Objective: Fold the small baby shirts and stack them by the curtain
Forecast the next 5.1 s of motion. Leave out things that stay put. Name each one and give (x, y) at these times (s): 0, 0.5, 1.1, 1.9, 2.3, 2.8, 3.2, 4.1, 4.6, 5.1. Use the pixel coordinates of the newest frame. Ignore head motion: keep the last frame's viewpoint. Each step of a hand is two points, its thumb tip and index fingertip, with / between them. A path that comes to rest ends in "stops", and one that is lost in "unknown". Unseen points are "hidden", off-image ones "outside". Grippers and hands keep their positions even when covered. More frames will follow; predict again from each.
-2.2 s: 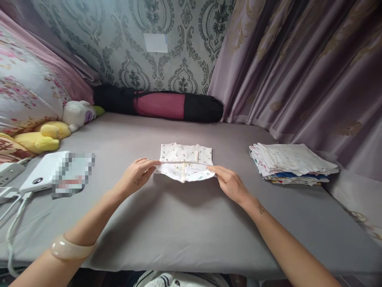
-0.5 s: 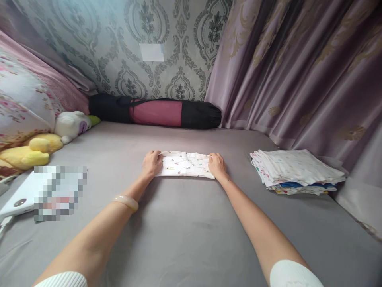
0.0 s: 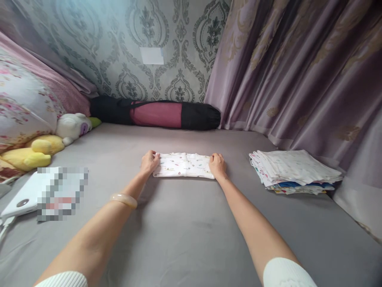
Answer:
left hand: (158, 154)/(157, 154) (173, 158)/(174, 154) (183, 164)/(183, 158) (179, 163)/(179, 157) (179, 164)/(178, 158) (177, 163)/(173, 157) (176, 162)/(173, 157) (172, 161)/(166, 156) (170, 162)/(162, 157) (166, 160)/(160, 154)
right hand: (213, 157)/(211, 157) (206, 157)/(202, 152) (185, 167)/(183, 157) (182, 167)/(180, 157) (182, 167)/(180, 158) (187, 166)/(188, 157) (187, 165)/(189, 157) (195, 163)/(199, 155) (199, 164)/(206, 157) (206, 162)/(212, 156)

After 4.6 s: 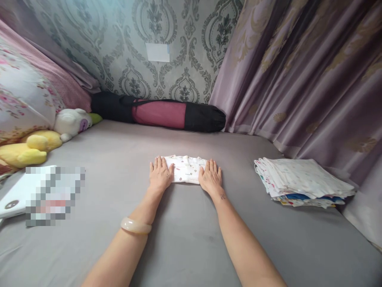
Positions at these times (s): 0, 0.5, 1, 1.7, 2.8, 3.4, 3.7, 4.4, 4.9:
left hand: (172, 165)/(163, 158) (168, 163)/(161, 156) (168, 164)/(161, 158) (177, 166)/(171, 159) (183, 168)/(180, 161) (169, 166)/(170, 166) (166, 165)/(168, 162) (158, 161)/(161, 158) (151, 162)/(155, 157)
right hand: (202, 168)/(208, 161) (208, 166)/(215, 160) (209, 166)/(215, 161) (196, 168)/(202, 161) (190, 169)/(193, 161) (178, 167)/(181, 158) (177, 166)/(181, 159) (169, 168)/(175, 159) unknown

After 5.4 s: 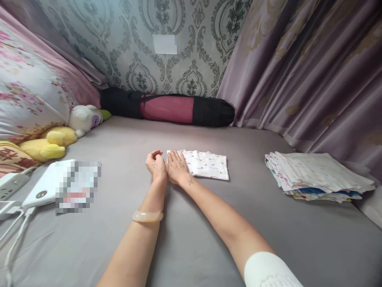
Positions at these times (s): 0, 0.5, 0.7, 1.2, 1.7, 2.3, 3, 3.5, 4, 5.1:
left hand: (158, 157)/(159, 152) (161, 156)/(163, 151) (172, 156)/(175, 150) (184, 163)/(188, 154) (191, 165)/(191, 159) (192, 166)/(192, 160) (186, 162)/(185, 158) (185, 161)/(182, 154) (176, 155)/(179, 155) (178, 148)/(178, 148)
right hand: (166, 162)/(169, 153) (169, 161)/(171, 152) (180, 161)/(181, 152) (187, 163)/(187, 154) (196, 163)/(197, 154) (197, 163)/(198, 155) (204, 163)/(207, 155) (211, 161)/(215, 155) (217, 158)/(214, 157) (223, 152)/(221, 150)

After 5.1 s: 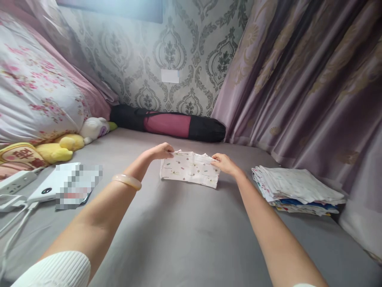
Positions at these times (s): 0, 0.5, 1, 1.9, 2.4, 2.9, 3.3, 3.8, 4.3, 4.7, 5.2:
white patterned baby shirt: (190, 169) (190, 159) (188, 171) (187, 177) stops
left hand: (173, 156)/(173, 157) (169, 151)/(174, 150) (163, 170)/(170, 171) (186, 181)/(187, 173) (187, 174)/(188, 171) (187, 174)/(189, 169) (183, 172)/(186, 166) (184, 174)/(185, 168) (184, 173)/(182, 166) (184, 173)/(182, 166) (180, 171)/(178, 166)
right hand: (212, 163)/(211, 161) (215, 159)/(210, 158) (214, 177)/(208, 176) (192, 178)/(191, 170) (192, 173)/(191, 167) (190, 174)/(189, 167) (189, 173)/(188, 165) (187, 175)/(187, 167) (192, 175)/(193, 167) (193, 175)/(194, 167) unknown

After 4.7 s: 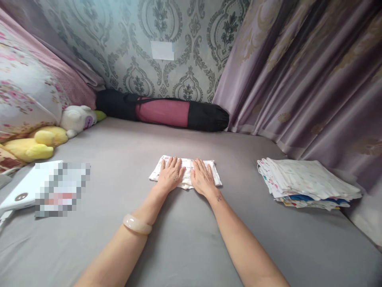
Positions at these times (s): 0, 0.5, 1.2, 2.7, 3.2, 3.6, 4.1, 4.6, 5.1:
left hand: (184, 168)/(181, 160) (179, 166)/(176, 159) (176, 164)/(173, 159) (154, 156)/(156, 155) stops

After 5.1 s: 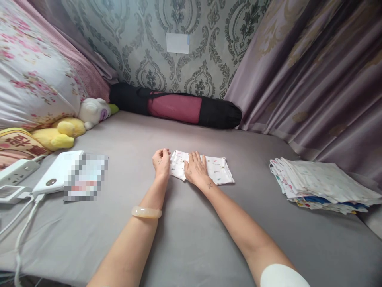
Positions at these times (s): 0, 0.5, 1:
right hand: (186, 161)/(190, 153) (180, 161)/(184, 153) (177, 160)/(182, 152)

